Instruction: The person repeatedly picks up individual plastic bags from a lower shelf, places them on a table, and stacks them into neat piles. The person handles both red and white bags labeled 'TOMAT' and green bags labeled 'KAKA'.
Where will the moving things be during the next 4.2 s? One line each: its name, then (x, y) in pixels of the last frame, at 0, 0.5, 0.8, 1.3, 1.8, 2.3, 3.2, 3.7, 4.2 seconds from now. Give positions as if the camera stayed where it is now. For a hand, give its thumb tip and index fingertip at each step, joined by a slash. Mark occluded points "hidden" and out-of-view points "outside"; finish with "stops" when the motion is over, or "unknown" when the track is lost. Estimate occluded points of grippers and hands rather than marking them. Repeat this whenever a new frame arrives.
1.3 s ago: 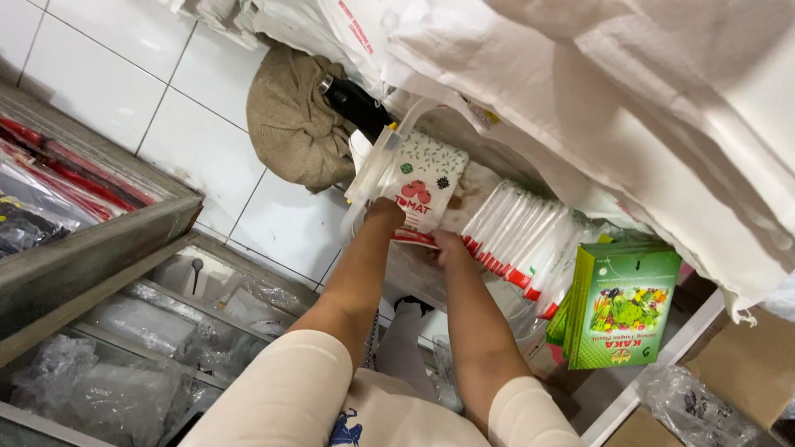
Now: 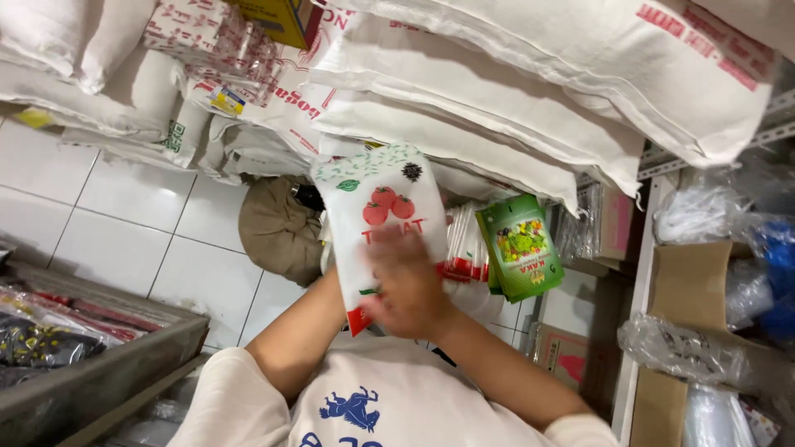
red and white TOMAT bag pack: (384, 230) (422, 260) (429, 256) (539, 271) (697, 357) outside outside outside outside
left hand: (388, 197)/(439, 200) (420, 213)/(468, 222) (436, 219)/(481, 228) (554, 268)/(576, 256) (601, 445)/(660, 438) outside outside outside outside
right hand: (373, 289)/(377, 248) (381, 236)/(400, 187) (496, 195)/(509, 182) (499, 305)/(559, 271) (695, 403)/(661, 345) outside outside outside outside

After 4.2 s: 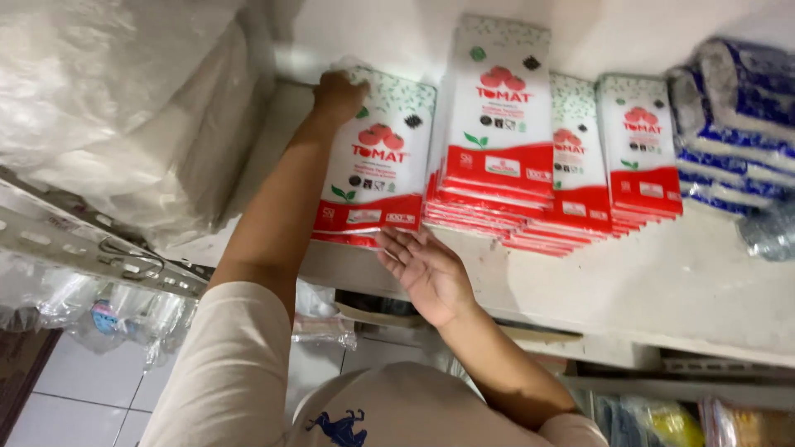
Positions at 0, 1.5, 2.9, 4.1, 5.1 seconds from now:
red and white TOMAT bag pack: (376, 155) (360, 300) hidden hidden hidden
left hand: (368, 83)/(352, 76) outside outside outside outside
right hand: (416, 243)/(406, 224) outside outside outside outside

